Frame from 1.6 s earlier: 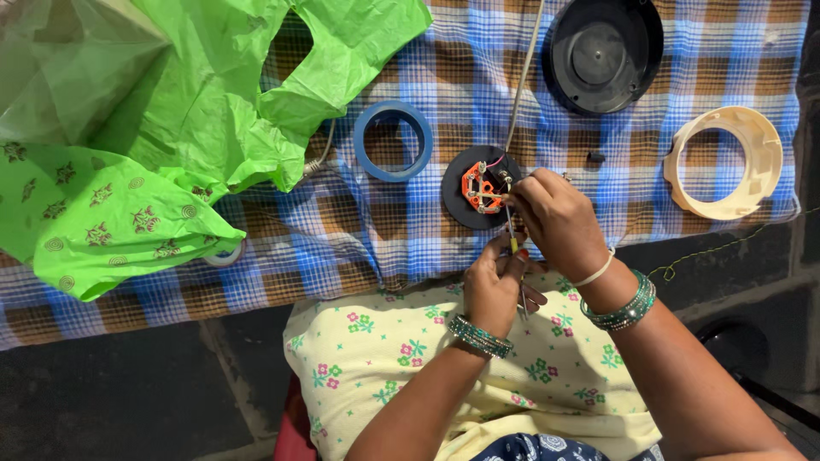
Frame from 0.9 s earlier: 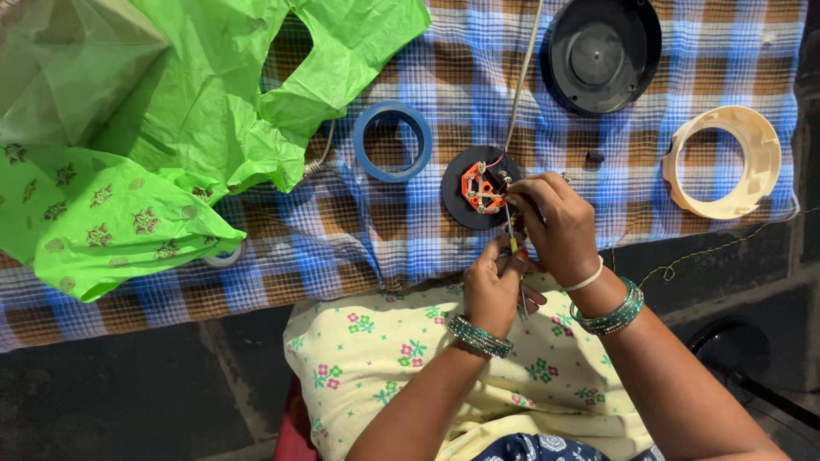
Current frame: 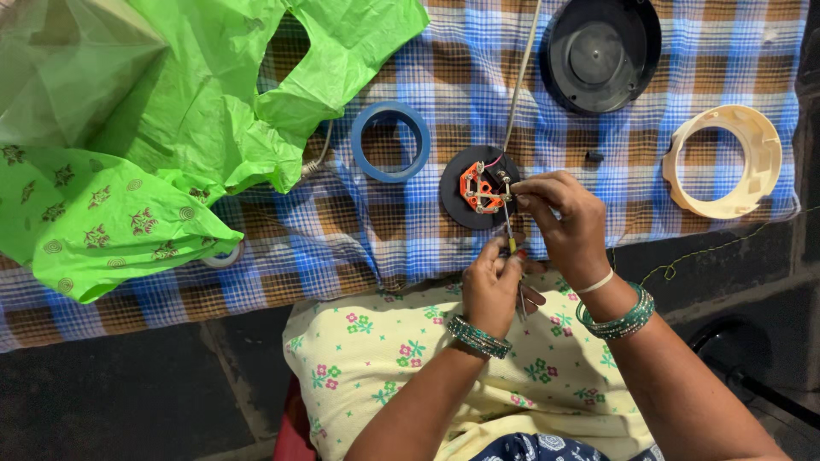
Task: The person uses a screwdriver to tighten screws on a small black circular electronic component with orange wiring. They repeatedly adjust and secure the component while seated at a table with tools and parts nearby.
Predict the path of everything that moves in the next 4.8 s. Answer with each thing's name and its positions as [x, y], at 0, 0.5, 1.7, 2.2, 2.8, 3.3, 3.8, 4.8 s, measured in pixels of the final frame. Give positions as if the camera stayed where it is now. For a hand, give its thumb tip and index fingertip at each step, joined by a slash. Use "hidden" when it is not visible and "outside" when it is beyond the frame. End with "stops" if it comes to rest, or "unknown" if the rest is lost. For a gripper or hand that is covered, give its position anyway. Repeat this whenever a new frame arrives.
yellow-handled screwdriver: [512, 247] [514, 247] [514, 247] [515, 248] [515, 249] [513, 247] [524, 263] [460, 236]
left hand: [519, 255]/[522, 239] [524, 251]/[523, 234] [524, 250]/[524, 236] [525, 251]/[524, 237] [525, 251]/[522, 233] [522, 251]/[522, 233] [530, 262]/[534, 255] [460, 225]/[468, 215]

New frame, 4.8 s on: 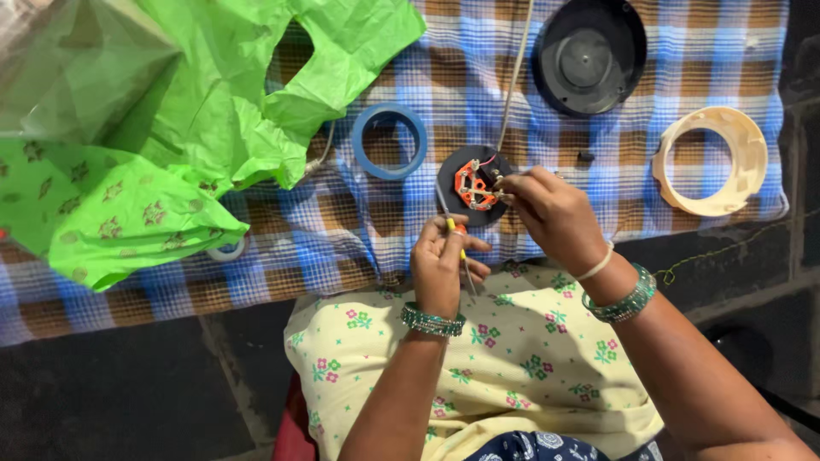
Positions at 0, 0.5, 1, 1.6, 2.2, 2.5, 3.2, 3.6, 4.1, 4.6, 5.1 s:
yellow-handled screwdriver: [456, 238] [453, 236] [455, 235] [453, 235] [453, 235] [454, 234] [454, 234] [455, 234] [506, 253] [540, 243] [570, 205]
left hand: [457, 227]/[463, 218] [456, 229]/[450, 203] [456, 229]/[450, 202] [456, 228]/[450, 202] [456, 227]/[451, 200] [456, 228]/[451, 201] [456, 226]/[451, 199] [455, 223]/[458, 211] [499, 231]/[509, 234] [465, 206]/[464, 196] [474, 222]/[449, 168]
right hand: [508, 200]/[505, 185] [506, 194]/[516, 193] [501, 201]/[512, 195] [502, 201]/[511, 193] [499, 204]/[512, 199] [503, 201]/[505, 186] [501, 200]/[505, 192] [506, 192]/[514, 187] [514, 267]/[518, 251] [534, 256]/[541, 237] [543, 208]/[551, 195]

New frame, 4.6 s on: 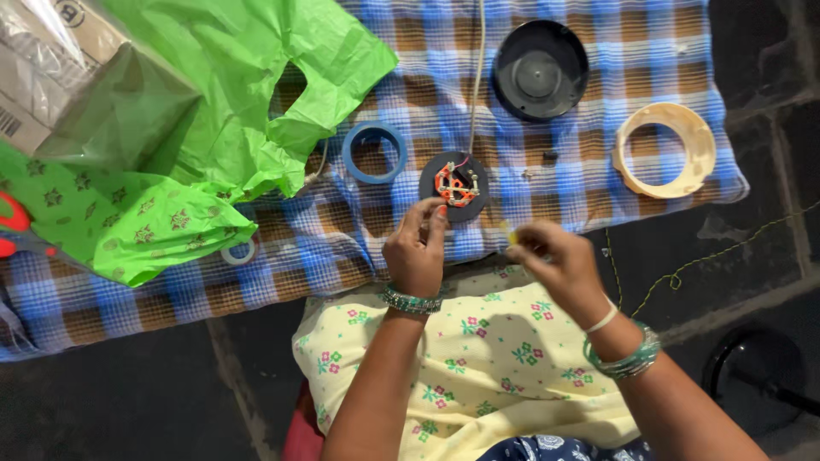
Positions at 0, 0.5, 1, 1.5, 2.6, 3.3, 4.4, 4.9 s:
black circular component with orange wiring and cord: [455, 186] [458, 193] [457, 193] [457, 194] [472, 202] [472, 202] [478, 228] [480, 225]
yellow-handled screwdriver: [515, 238] [532, 198] [524, 195] [516, 200] [565, 322] [580, 411] [580, 281] [536, 242]
left hand: [441, 209]/[440, 201] [456, 227]/[426, 179] [455, 230]/[425, 177] [456, 230]/[426, 179] [504, 308]/[505, 326] [481, 383]/[473, 372] [488, 259]/[447, 202] [487, 256]/[457, 201]
right hand: [511, 251]/[516, 233] [509, 204]/[515, 192] [502, 200]/[506, 191] [493, 200]/[508, 197] [559, 325]/[552, 308] [581, 425]/[578, 406] [579, 294]/[583, 283] [553, 254]/[556, 253]

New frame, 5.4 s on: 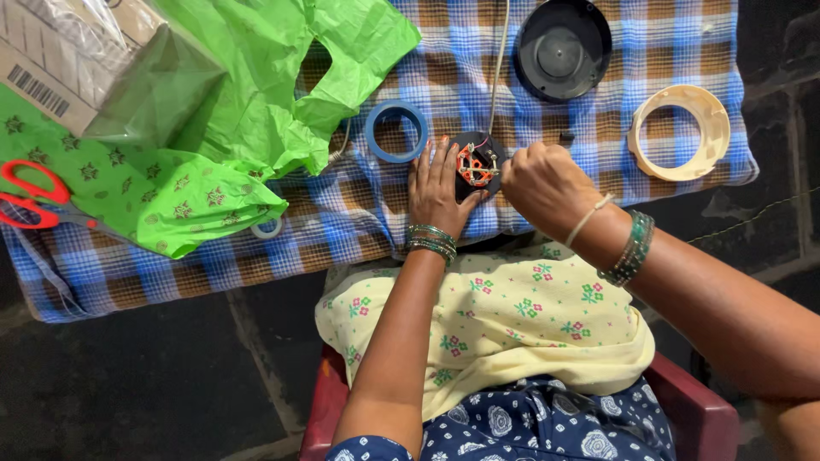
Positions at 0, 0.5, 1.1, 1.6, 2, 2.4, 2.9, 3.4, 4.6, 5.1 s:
black circular component with orange wiring and cord: [475, 166] [473, 164] [472, 165] [470, 164] [472, 165] [473, 165] [471, 166] [471, 167] [484, 163] [491, 178]
yellow-handled screwdriver: [501, 172] [518, 167] [502, 182] [487, 170] [500, 171] [511, 152] [505, 156] [495, 153] [522, 201] [553, 183]
left hand: [481, 196]/[453, 143] [483, 194]/[451, 141] [480, 193]/[449, 141] [481, 194]/[448, 142] [479, 194]/[448, 142] [482, 195]/[450, 143] [482, 196]/[449, 144] [479, 195]/[450, 144] [451, 171]/[451, 169] [476, 195]/[471, 199]
right hand: [523, 177]/[532, 179] [537, 169]/[542, 176] [522, 189]/[525, 190] [507, 183]/[513, 191] [513, 176]/[522, 186] [538, 158]/[533, 158] [529, 162]/[530, 164] [520, 163]/[527, 174] [522, 207]/[518, 201] [549, 179]/[535, 167]

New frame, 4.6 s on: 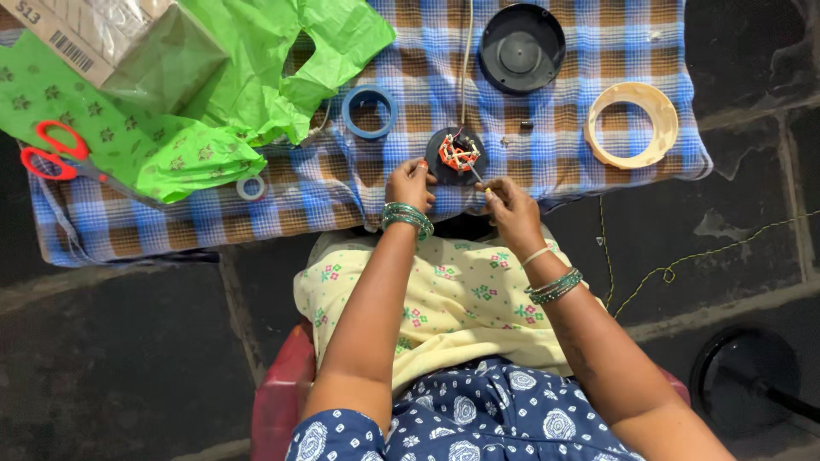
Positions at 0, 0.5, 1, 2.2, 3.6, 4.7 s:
black circular component with orange wiring and cord: [456, 156] [461, 169] [458, 222] [481, 214] [456, 163] [456, 171]
yellow-handled screwdriver: [487, 188] [512, 170] [460, 150] [529, 238] [525, 176] [495, 186]
left hand: [425, 162]/[427, 162] [446, 184]/[443, 189] [448, 240]/[441, 239] [465, 234]/[471, 222] [425, 157]/[430, 160] [444, 203]/[442, 148]
right hand: [486, 194]/[483, 189] [509, 167]/[496, 155] [445, 165]/[443, 158] [522, 225]/[514, 214] [517, 179]/[523, 149] [490, 191]/[487, 176]

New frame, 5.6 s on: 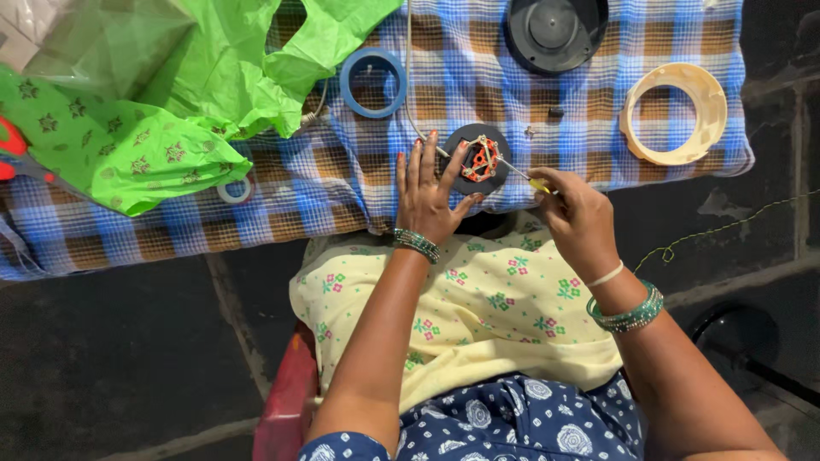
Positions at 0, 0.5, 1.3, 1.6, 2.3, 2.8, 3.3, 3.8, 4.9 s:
yellow-handled screwdriver: [538, 186] [522, 188] [512, 184] [497, 176] [484, 171] [477, 175] [475, 171] [487, 162] [514, 170]
left hand: [479, 196]/[463, 145] [479, 195]/[457, 139] [480, 195]/[463, 141] [479, 195]/[460, 140] [477, 195]/[456, 140] [479, 193]/[458, 139] [480, 193]/[457, 137] [479, 192]/[459, 137] [434, 176]/[440, 144]
right hand: [538, 195]/[534, 172] [526, 197]/[521, 182] [513, 190]/[517, 191] [518, 184]/[520, 192] [504, 178]/[512, 188] [500, 184]/[510, 188] [496, 174]/[508, 177] [513, 166]/[519, 170] [504, 173]/[499, 160]

